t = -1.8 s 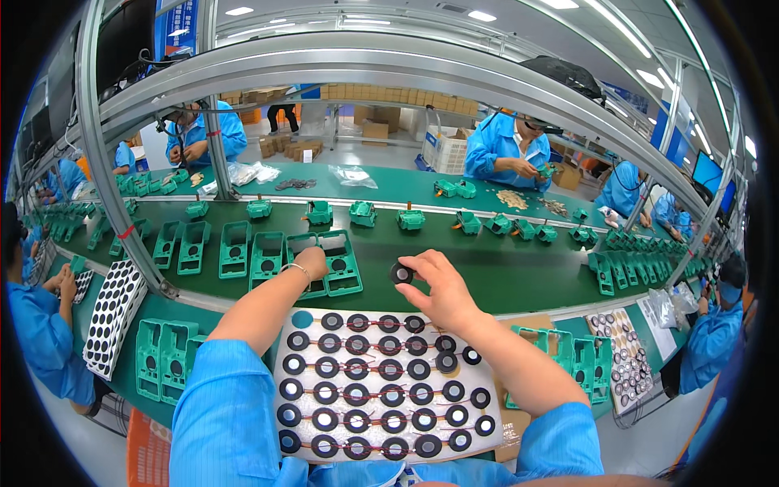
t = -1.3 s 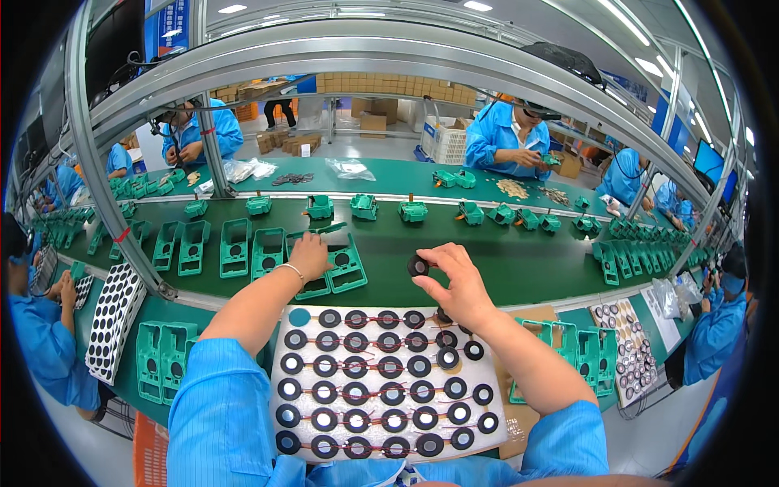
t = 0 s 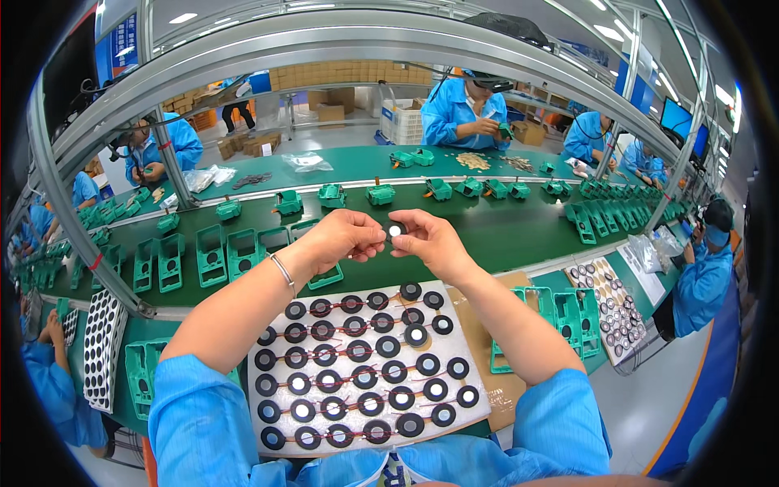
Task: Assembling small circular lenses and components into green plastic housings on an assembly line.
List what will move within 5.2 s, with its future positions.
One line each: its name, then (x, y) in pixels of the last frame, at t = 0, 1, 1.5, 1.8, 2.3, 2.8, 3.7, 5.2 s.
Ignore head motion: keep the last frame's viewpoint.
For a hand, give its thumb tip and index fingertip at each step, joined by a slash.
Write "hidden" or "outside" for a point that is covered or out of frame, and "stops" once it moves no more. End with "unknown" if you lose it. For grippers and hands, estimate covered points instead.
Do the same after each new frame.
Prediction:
green plastic housing: (319, 258) (339, 247) (337, 258) (324, 296) (330, 308) hidden hidden (293, 362)
black disc with wire: (396, 230) (399, 227) (354, 258) (311, 310) (338, 324) (467, 359) (465, 378) (295, 374)
left hand: (385, 230)/(382, 238) (324, 251)/(323, 254) (318, 265)/(327, 252) (314, 323)/(305, 286) (313, 346)/(305, 305) (336, 333)/(341, 302) unknown
right hand: (395, 240)/(391, 218) (400, 239)/(400, 219) (365, 272)/(363, 250) (341, 317)/(333, 298) (351, 334)/(344, 293) (394, 331)/(403, 303) (376, 340)/(394, 312) (331, 386)/(310, 364)

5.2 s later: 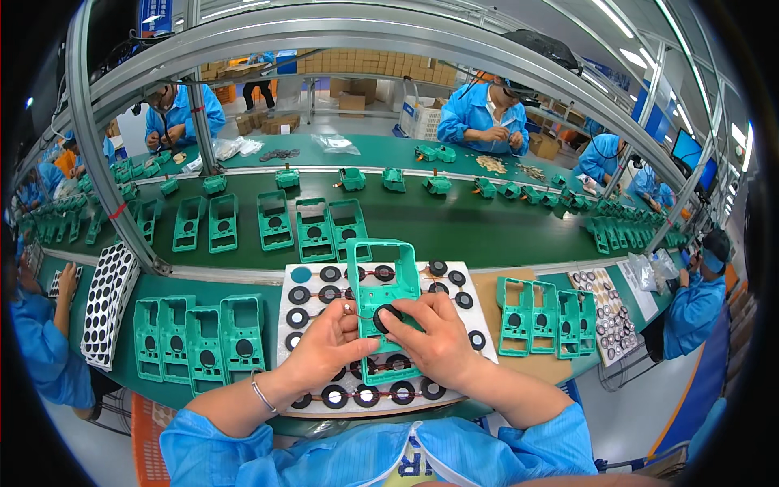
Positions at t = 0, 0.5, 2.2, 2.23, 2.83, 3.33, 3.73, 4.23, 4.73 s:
green plastic housing: (387, 309) (394, 296) (529, 235) stops
black disc with wire: (387, 319) (390, 309) (509, 239) stops
black disc with wire: hidden hidden (441, 269) (439, 274) (442, 286) (437, 292) (463, 270) hidden hidden
round blue backing film: hidden hidden hidden hidden hidden hidden (328, 264) (312, 213) hidden
left hand: (376, 343)/(370, 312) (373, 337)/(367, 298) (416, 279)/(417, 280) (422, 278)/(423, 280) (430, 283)/(430, 289) (429, 288)/(429, 294) (322, 262)/(324, 267) (311, 207)/(312, 208) (362, 232)/(359, 232)
right hand: (397, 337)/(387, 316) (409, 303)/(415, 270) (444, 276)/(442, 249) (443, 285)/(440, 257) (442, 301)/(441, 272) (442, 303)/(435, 277) (467, 278)/(459, 254) (449, 233)/(443, 216) (433, 214)/(430, 206)

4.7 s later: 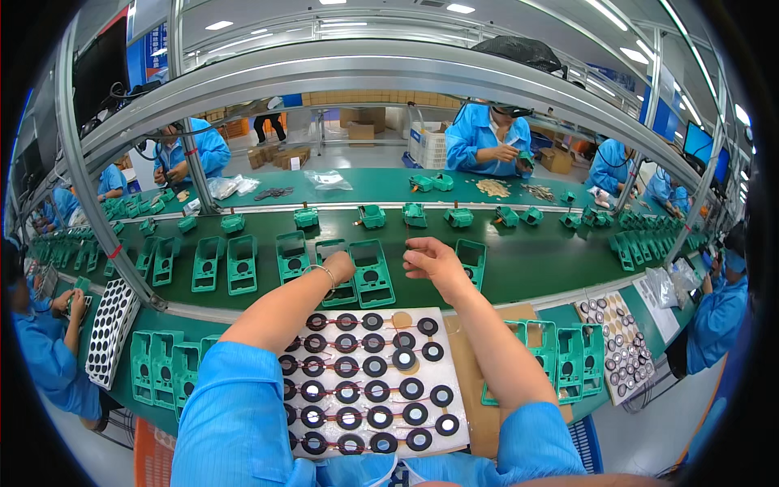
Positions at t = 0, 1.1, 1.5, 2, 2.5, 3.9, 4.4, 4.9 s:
green plastic housing: (371, 273) (407, 255) (352, 383) (268, 420) (326, 413) (406, 359) (451, 264) (483, 291)
black disc with wire: hidden (443, 257) (388, 297) (353, 356) (379, 357) (411, 350) (452, 268) (482, 297)
left hand: (351, 272)/(348, 271) (374, 264)/(372, 267) (379, 297)/(380, 294) (382, 328)/(385, 323) (391, 334)/(394, 326) (396, 328)/(397, 308) (336, 252)/(340, 264) (356, 295)/(361, 299)
right hand: (408, 254)/(408, 245) (425, 267)/(424, 255) (403, 298)/(402, 280) (406, 328)/(396, 311) (422, 330)/(405, 317) (407, 307)/(402, 298) (442, 261)/(449, 264) (417, 328)/(414, 323)

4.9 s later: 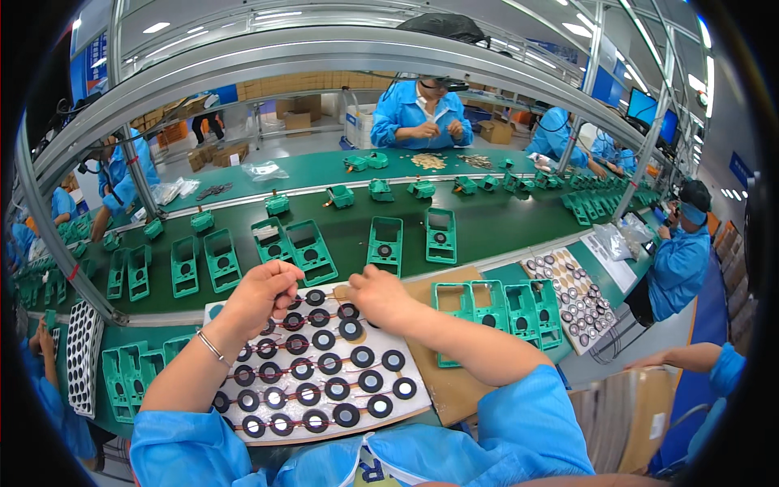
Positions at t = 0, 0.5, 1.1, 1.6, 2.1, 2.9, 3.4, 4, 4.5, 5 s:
green plastic housing: (310, 252) (310, 252) (310, 252) (310, 252) (310, 252) (310, 252) (310, 252) (377, 224) (345, 305) (313, 331)
black disc with wire: hidden hidden (365, 290) (366, 295) (367, 297) (394, 245) (396, 238) (406, 236) (352, 289) (354, 296)
left hand: (292, 273)/(298, 277) (353, 287)/(368, 292) (343, 286)/(346, 285) (348, 296)/(354, 300) (352, 302)/(353, 306) (307, 252)/(309, 254) (316, 252)/(307, 248) (337, 235)/(334, 240) (332, 296)/(328, 282) (335, 315)/(332, 299)
right hand: (360, 301)/(356, 297) (361, 292)/(357, 279) (366, 308)/(366, 271) (368, 311)/(369, 270) (368, 316)/(367, 278) (398, 256)/(402, 234) (399, 250)/(404, 231) (404, 248)/(405, 232) (357, 306)/(356, 289) unknown

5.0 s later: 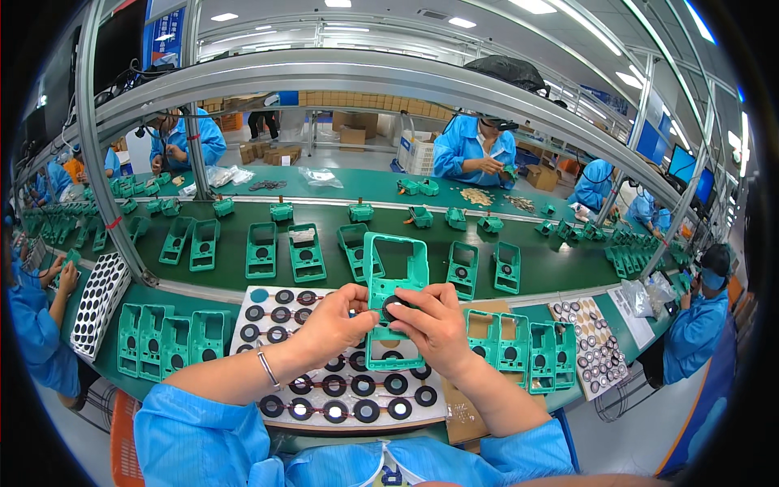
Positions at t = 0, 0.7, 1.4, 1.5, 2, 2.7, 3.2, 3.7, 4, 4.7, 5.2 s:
green plastic housing: (396, 302) (403, 302) (393, 279) (387, 274) (434, 247) (446, 256) (452, 261) stops
green plastic housing: (355, 250) (355, 250) (355, 250) (355, 250) (355, 250) (355, 250) (355, 250) (388, 251) (385, 251) (396, 253) (396, 253)
black disc with wire: (398, 302) (399, 311) (391, 288) (386, 278) (435, 248) hidden hidden hidden (456, 263) stops
left hand: (379, 315)/(377, 301) (384, 317)/(381, 304) (374, 301)/(371, 280) (373, 291)/(370, 275) (121, 269)/(132, 274) (151, 470)/(159, 471) (126, 407)/(128, 409) (75, 341)/(72, 334) (151, 276)/(155, 269) (314, 299)/(313, 296) (361, 309)/(367, 318)

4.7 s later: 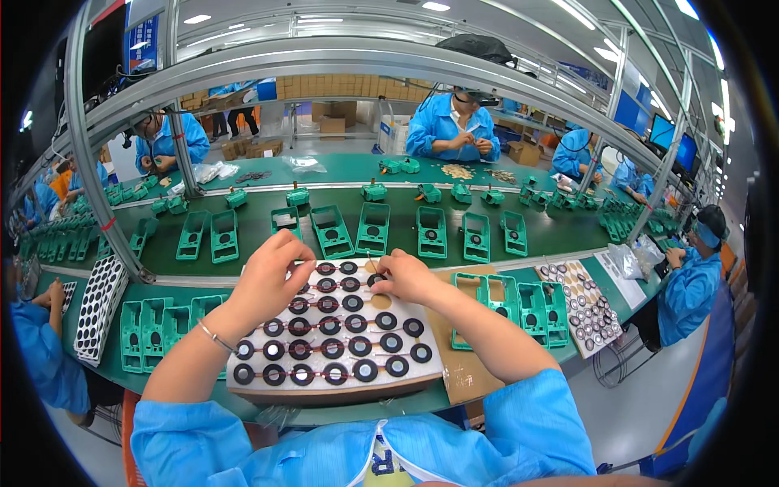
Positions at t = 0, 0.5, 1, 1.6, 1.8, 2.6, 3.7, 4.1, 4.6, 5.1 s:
green plastic housing: (372, 229) (372, 229) (372, 229) (372, 229) (372, 229) (372, 229) (393, 234) (423, 225) (416, 249) (423, 254)
black disc with wire: (376, 281) (378, 279) (390, 276) (404, 265) (402, 267) (398, 268) (474, 210) (446, 226) (416, 253) (423, 262)
round blue backing film: hidden hidden hidden (405, 264) (402, 266) (391, 274) (376, 281) (376, 281) hidden hidden
left hand: (309, 266)/(308, 263) (354, 274)/(361, 283) (381, 272)/(390, 278) (381, 310)/(380, 309) (383, 299)/(382, 291) (379, 272)/(377, 278) (383, 242)/(379, 242) (409, 231)/(407, 232) (401, 263)/(394, 258) (410, 269)/(403, 267)
right hand: (372, 292)/(382, 274) (389, 289)/(378, 268) (399, 290)/(390, 265) (417, 268)/(399, 255) (412, 277)/(398, 256) (405, 281)/(398, 254) (473, 222)/(478, 208) (452, 240)/(452, 223) (436, 267)/(423, 252) (440, 274)/(426, 259)

